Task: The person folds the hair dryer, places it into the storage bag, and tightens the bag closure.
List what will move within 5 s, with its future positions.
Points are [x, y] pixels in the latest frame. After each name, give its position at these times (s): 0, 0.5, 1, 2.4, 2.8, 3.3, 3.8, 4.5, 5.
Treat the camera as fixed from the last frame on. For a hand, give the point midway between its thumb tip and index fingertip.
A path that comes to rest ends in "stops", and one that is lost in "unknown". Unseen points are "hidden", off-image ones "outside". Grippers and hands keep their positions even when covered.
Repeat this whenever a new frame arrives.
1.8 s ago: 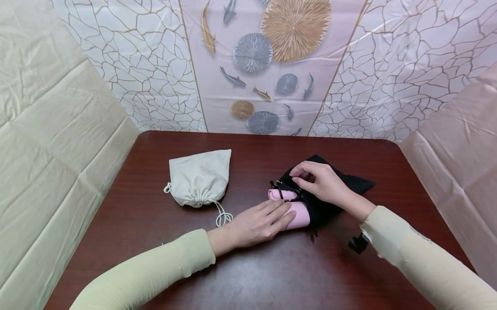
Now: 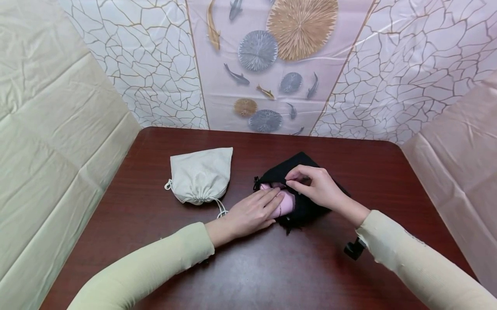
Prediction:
black drawstring bag: [301, 195] [301, 194] [300, 194] [299, 192] [300, 191] [301, 190] [302, 190] [299, 187] [295, 185]
left hand: [283, 207] [280, 210] [273, 209] [278, 200] [272, 189] [279, 184] [270, 181] [262, 175] [261, 185]
right hand: [292, 181] [292, 181] [291, 181] [291, 178] [289, 181] [290, 183] [294, 189] [297, 217] [302, 219]

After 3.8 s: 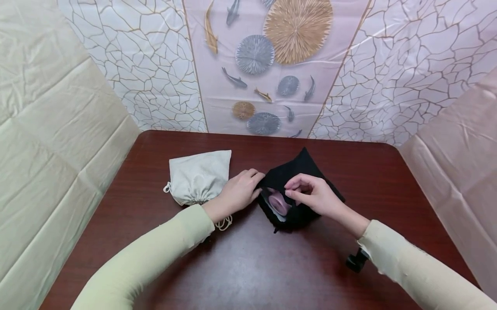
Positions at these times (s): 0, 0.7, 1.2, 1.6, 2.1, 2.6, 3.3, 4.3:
black drawstring bag: [299, 191] [297, 189] [293, 187] [284, 185] [281, 185] [279, 185] [277, 181] [277, 181]
left hand: [267, 182] [259, 177] [259, 186] [261, 198] [255, 206] [255, 210] [253, 201] [241, 196]
right hand: [291, 191] [294, 218] [299, 220] [300, 211] [316, 222] [304, 221] [313, 209] [336, 207]

